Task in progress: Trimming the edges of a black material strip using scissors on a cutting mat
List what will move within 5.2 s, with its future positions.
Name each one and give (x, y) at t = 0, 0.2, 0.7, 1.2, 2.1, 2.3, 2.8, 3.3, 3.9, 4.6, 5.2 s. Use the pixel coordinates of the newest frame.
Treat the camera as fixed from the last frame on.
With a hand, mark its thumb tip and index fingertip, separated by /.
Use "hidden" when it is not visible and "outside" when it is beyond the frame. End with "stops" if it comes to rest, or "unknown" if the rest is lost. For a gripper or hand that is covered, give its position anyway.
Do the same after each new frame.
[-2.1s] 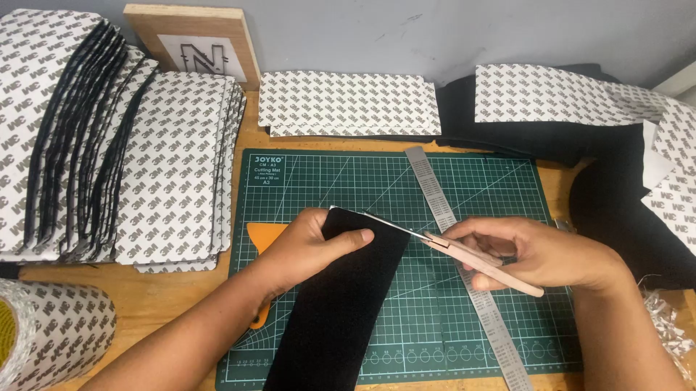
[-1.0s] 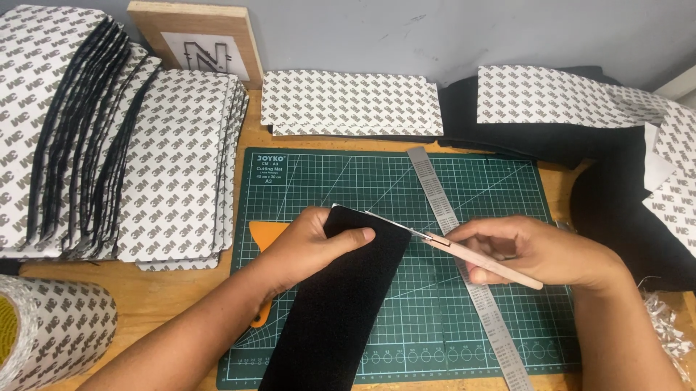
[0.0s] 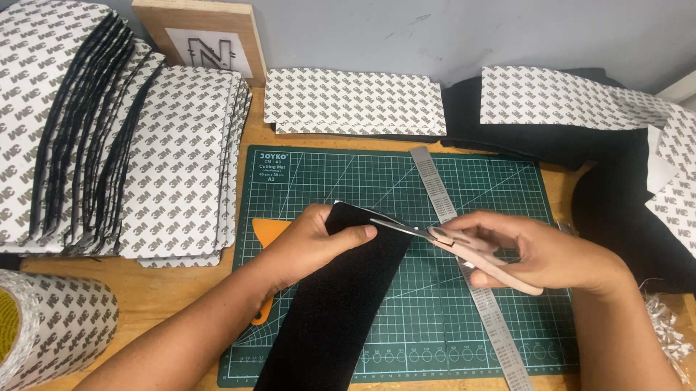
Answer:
black material strip: (332, 301) (332, 301) (332, 301) (334, 302) (335, 302) (333, 302) (341, 303) (348, 302) (341, 304) stops
pink-handled scissors: (450, 241) (450, 238) (450, 236) (450, 239) (454, 246) (468, 217) (449, 221) (448, 215) (442, 204) (416, 223) (432, 212)
left hand: (373, 231)/(373, 239) (374, 232)/(361, 245) (373, 230)/(374, 236) (373, 230)/(371, 240) (374, 229)/(373, 240) (372, 227)/(372, 235) (365, 223)/(373, 222) (383, 241)/(386, 231) (382, 238)/(388, 194) (384, 231)/(379, 229) (366, 208)/(369, 209)
right hand: (469, 285)/(438, 236) (468, 287)/(437, 230) (466, 282)/(440, 226) (470, 282)/(442, 234) (474, 283)/(444, 248) (488, 262)/(458, 227) (464, 263)/(436, 220) (472, 251)/(432, 224) (436, 248)/(450, 180) (435, 244)/(432, 196) (452, 238)/(453, 184)

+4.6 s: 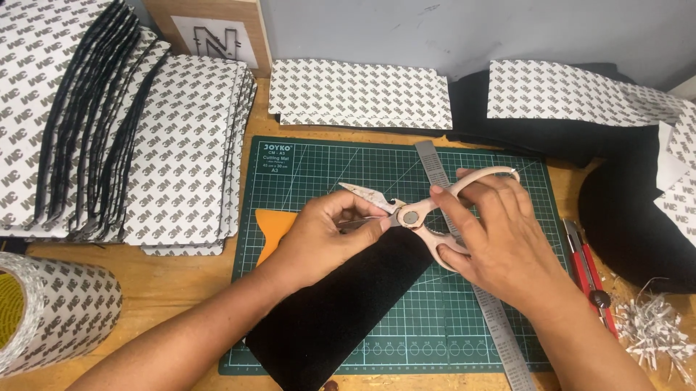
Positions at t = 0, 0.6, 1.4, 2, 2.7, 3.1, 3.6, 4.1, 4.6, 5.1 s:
pink-handled scissors: (420, 217) (436, 206) (427, 218) (426, 218) (415, 221) (413, 224) (409, 224) (412, 220) (404, 225) (419, 214)
left hand: (387, 224)/(382, 223) (369, 201)/(373, 202) (371, 219)/(377, 221) (375, 215)/(380, 215) (374, 214)/(380, 212) (367, 214)/(374, 218) (369, 213)/(363, 222) (372, 218)/(378, 214) (369, 219)/(373, 222) (359, 201)/(361, 204)
right hand: (439, 239)/(436, 190) (456, 233)/(458, 179) (450, 240)/(441, 191) (452, 242)/(444, 190) (445, 240)/(434, 195) (440, 246)/(430, 196) (435, 249)/(426, 197) (438, 246)/(430, 193) (429, 249)/(421, 201) (443, 237)/(441, 188)

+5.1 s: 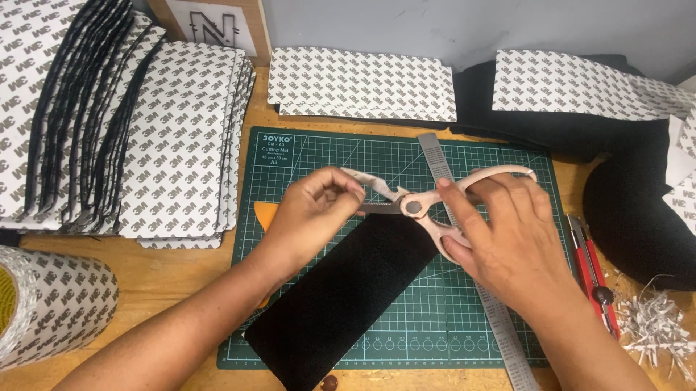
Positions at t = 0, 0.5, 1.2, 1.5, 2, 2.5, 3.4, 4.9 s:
pink-handled scissors: (422, 207) (418, 210) (441, 194) (455, 175) (453, 175) (451, 175) (448, 190) (449, 189)
left hand: (361, 194)/(363, 197) (363, 193)/(362, 198) (336, 176)/(349, 177) (351, 178)/(366, 172) (411, 264)/(404, 274) (419, 283)/(399, 294) (398, 234)/(413, 234) (408, 252)/(422, 230)
right hand: (446, 232)/(446, 181) (441, 235)/(438, 185) (462, 226)/(464, 169) (455, 213)/(475, 155) (460, 211)/(470, 155) (459, 212)/(469, 158) (467, 225)/(471, 180) (422, 257)/(425, 241)

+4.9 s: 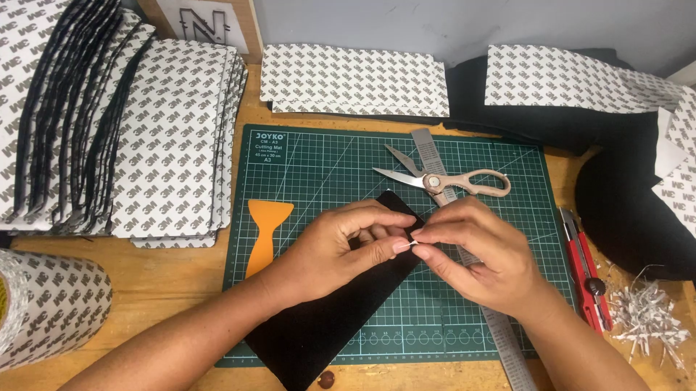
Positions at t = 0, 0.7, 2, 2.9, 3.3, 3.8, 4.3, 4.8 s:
tiny white trimmed sliver: (411, 244) (412, 246) (422, 228) (423, 227) (425, 227) (418, 222) (414, 233) (402, 225)
left hand: (402, 247)/(415, 225) (405, 260)/(416, 227) (395, 232)/(420, 232) (397, 241)/(422, 225) (394, 232)/(418, 216) (406, 249)/(419, 207) (401, 240)/(416, 236) (390, 226)/(399, 225)
right hand: (415, 252)/(417, 236) (419, 250)/(418, 242) (424, 233)/(429, 227) (426, 227)/(429, 224) (434, 227)/(436, 227) (427, 232)/(423, 239) (417, 240)/(416, 249) (418, 234)/(408, 225)

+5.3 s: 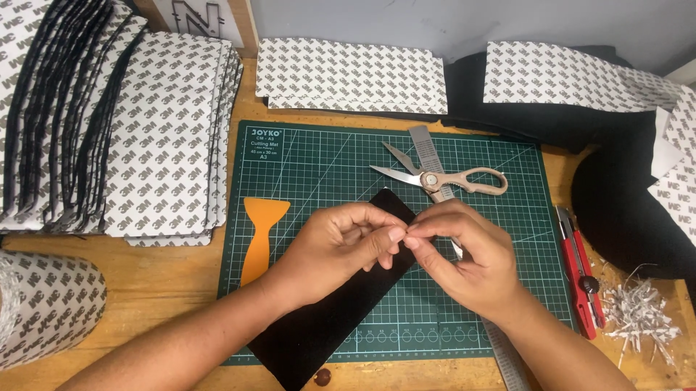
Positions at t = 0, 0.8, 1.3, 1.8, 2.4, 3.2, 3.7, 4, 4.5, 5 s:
left hand: (397, 232)/(403, 231) (391, 233)/(399, 239) (396, 228)/(403, 233) (403, 240)/(413, 234) (379, 210)/(391, 212) (386, 243)/(364, 192) (381, 241)/(374, 206) (385, 235)/(374, 190) (384, 236)/(377, 199) (371, 215)/(379, 187)
right hand: (407, 238)/(407, 226) (407, 242)/(414, 230) (396, 244)/(407, 221) (411, 234)/(416, 227) (495, 201)/(474, 217) (655, 295)/(655, 297) (582, 286)/(571, 244) (478, 253)/(461, 221) (403, 249)/(420, 222) (417, 248)/(424, 206)

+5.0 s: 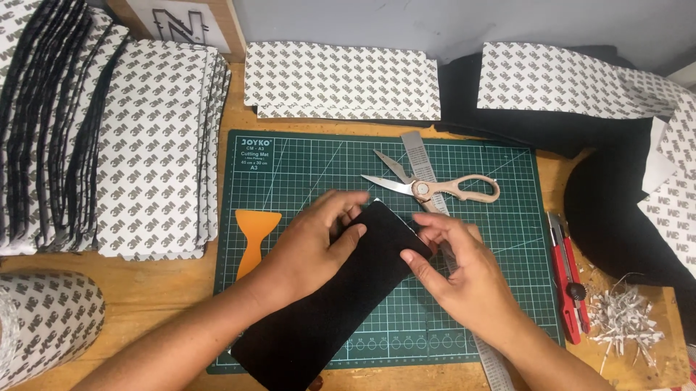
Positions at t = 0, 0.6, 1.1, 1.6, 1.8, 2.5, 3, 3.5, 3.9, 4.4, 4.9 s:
black material strip: (329, 296) (321, 290) (321, 290) (318, 294) (316, 293) (306, 293) stops
pink-handled scissors: (430, 191) (430, 190) (428, 195) (437, 199) (452, 200) (433, 252) (426, 256) stops
left hand: (361, 229)/(370, 200) (363, 228)/(356, 214) (359, 218)/(369, 210) (359, 223)/(376, 203) (356, 222)/(364, 215) (371, 238)/(379, 236) (373, 240)/(382, 237) (375, 242)/(386, 242) stops
right hand: (406, 261)/(415, 218) (448, 227)/(455, 188) (456, 227)/(446, 194) (465, 234)/(460, 195) (484, 241)/(472, 190) (462, 304)/(413, 257) (452, 309)/(410, 256) (449, 313)/(410, 258) (447, 312)/(410, 257) (450, 316)/(413, 256) (439, 309)/(410, 255)

